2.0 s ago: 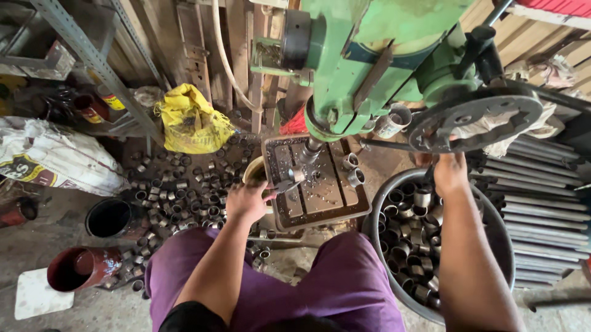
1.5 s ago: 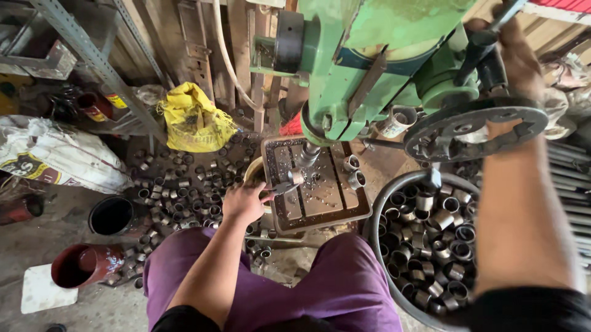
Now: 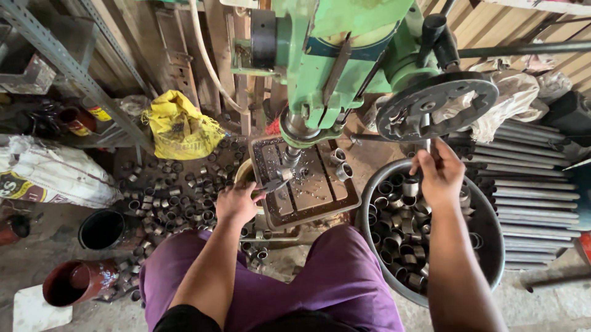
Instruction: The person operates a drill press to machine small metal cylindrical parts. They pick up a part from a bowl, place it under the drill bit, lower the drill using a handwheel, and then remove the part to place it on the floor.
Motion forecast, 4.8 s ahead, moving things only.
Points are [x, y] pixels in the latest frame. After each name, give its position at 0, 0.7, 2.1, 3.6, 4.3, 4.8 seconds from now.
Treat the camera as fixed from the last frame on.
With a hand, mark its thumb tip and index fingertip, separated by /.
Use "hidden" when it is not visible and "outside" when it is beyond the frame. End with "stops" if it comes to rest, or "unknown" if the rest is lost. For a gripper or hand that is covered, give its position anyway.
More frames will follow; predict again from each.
drill press handwheel with feed levers: [436, 107] [434, 99] [434, 99] [451, 110] [443, 108] [428, 105]
metal pliers: [271, 187] [272, 181] [311, 229] [269, 188] [270, 186] [272, 184]
short metal sleeve: hidden hidden [348, 222] [285, 175] stops
left hand: [263, 194]/[254, 186] [260, 192]/[255, 181] [279, 246]/[295, 239] [264, 195]/[257, 188] stops
right hand: [424, 150]/[426, 143] [510, 190]/outside [359, 223]/[352, 220] [446, 163]/[449, 152] [429, 151]/[429, 163] [428, 146]/[426, 160]

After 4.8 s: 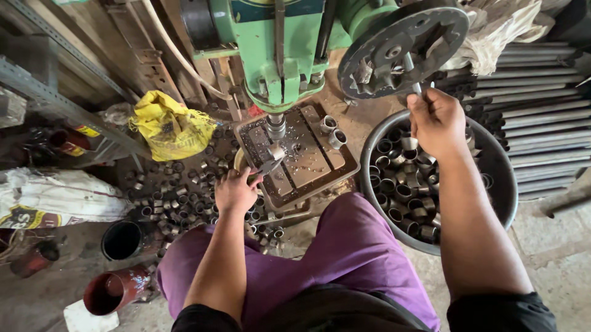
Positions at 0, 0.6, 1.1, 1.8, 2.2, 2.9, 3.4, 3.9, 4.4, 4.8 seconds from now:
right hand: [410, 97]/[411, 112] [408, 95]/[411, 110] [408, 96]/[410, 110] [392, 88]/[389, 99] outside [422, 93]/[423, 89] [411, 93]/[408, 86] [436, 104]/[458, 83] [541, 129]/outside [515, 179]/[540, 171]

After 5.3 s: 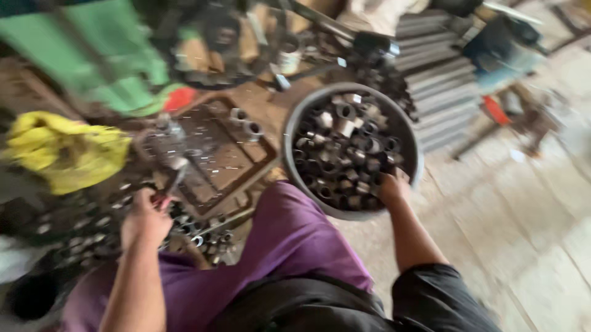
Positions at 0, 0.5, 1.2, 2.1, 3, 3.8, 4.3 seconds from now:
drill press handwheel with feed levers: [224, 39] [224, 39] [224, 39] [224, 39] [233, 45] [276, 38] [274, 39]
metal pliers: [170, 184] [108, 239] [214, 207] [232, 207] [182, 184] [185, 182] [187, 181]
short metal sleeve: hidden hidden [290, 178] [258, 188] [191, 166] [194, 164] [195, 163]
left hand: [165, 206]/[155, 199] [119, 240]/[100, 239] [205, 222]/[204, 215] [205, 226]/[212, 216] [178, 195]/[165, 191] [182, 192]/[170, 189] [182, 191]/[171, 188]
right hand: [384, 182]/[382, 177] [378, 181]/[386, 169] [293, 173]/[285, 173] [255, 169]/[258, 186] [339, 55]/[339, 40] [315, 82]/[311, 67] [317, 79]/[316, 79]

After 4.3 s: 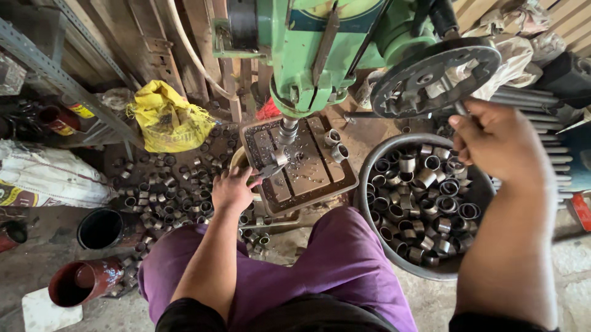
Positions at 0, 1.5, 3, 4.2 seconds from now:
right hand: [451, 124]/[447, 124] [418, 118]/[417, 120] [483, 55]/[458, 51] [414, 115]/[422, 115]

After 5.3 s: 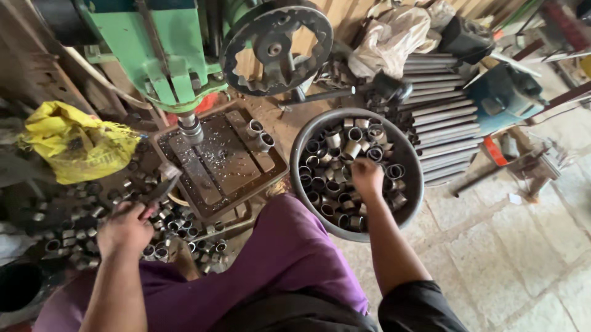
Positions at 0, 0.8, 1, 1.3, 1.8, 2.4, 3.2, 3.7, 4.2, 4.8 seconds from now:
drill press handwheel with feed levers: [277, 48] [277, 48] [277, 48] [277, 48] [277, 48] [313, 63] [310, 66] [304, 66] [312, 67] [324, 65]
metal pliers: [158, 193] [156, 211] [228, 211] [222, 211] [183, 196] [188, 188] stops
short metal sleeve: hidden [306, 175] [273, 187] [246, 197] [193, 178] [200, 171] stops
left hand: [146, 222]/[144, 209] [160, 228]/[163, 216] [201, 234]/[213, 220] [203, 234]/[211, 222] [177, 206]/[167, 195] [181, 198]/[171, 191] [181, 197]/[170, 188] [181, 200]/[170, 192] stops
right hand: [355, 164]/[355, 160] [312, 172]/[311, 168] [278, 190]/[276, 177] [250, 203]/[247, 185] [303, 145]/[305, 127] [314, 116]/[315, 106] [315, 110]/[315, 109] [312, 110]/[313, 106] [308, 109]/[309, 107] [308, 109]/[308, 107]

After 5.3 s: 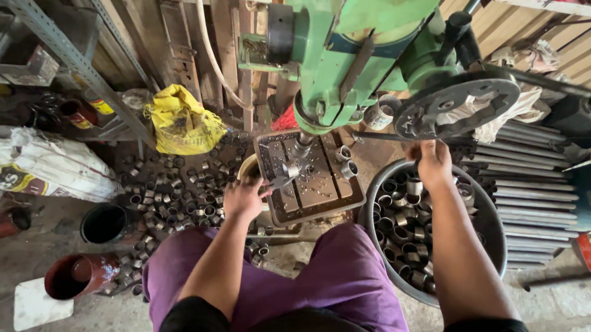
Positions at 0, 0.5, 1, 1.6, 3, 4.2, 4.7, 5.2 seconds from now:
drill press handwheel with feed levers: [456, 107] [455, 115] [454, 113] [454, 111] [466, 114] stops
metal pliers: [277, 183] [277, 185] [275, 183] [275, 184] [221, 192] [309, 219] [312, 224] [285, 203]
short metal sleeve: [292, 170] [290, 172] [289, 171] [289, 172] [244, 178] hidden hidden hidden
short metal sleeve: hidden hidden hidden hidden hidden [347, 216] [339, 217] [302, 191]
left hand: [270, 190]/[261, 183] [268, 193]/[261, 183] [266, 191]/[259, 181] [267, 192]/[259, 181] [214, 210]/[205, 193] [279, 231]/[285, 227] [289, 231]/[298, 224] [274, 208]/[267, 199]
right hand: [432, 133]/[416, 141] [479, 23]/[457, 14] [453, 156]/[457, 120] [442, 155]/[443, 161] [419, 269]/[428, 260] [362, 203]/[353, 205] [345, 198]/[345, 217] [377, 205]/[380, 195]

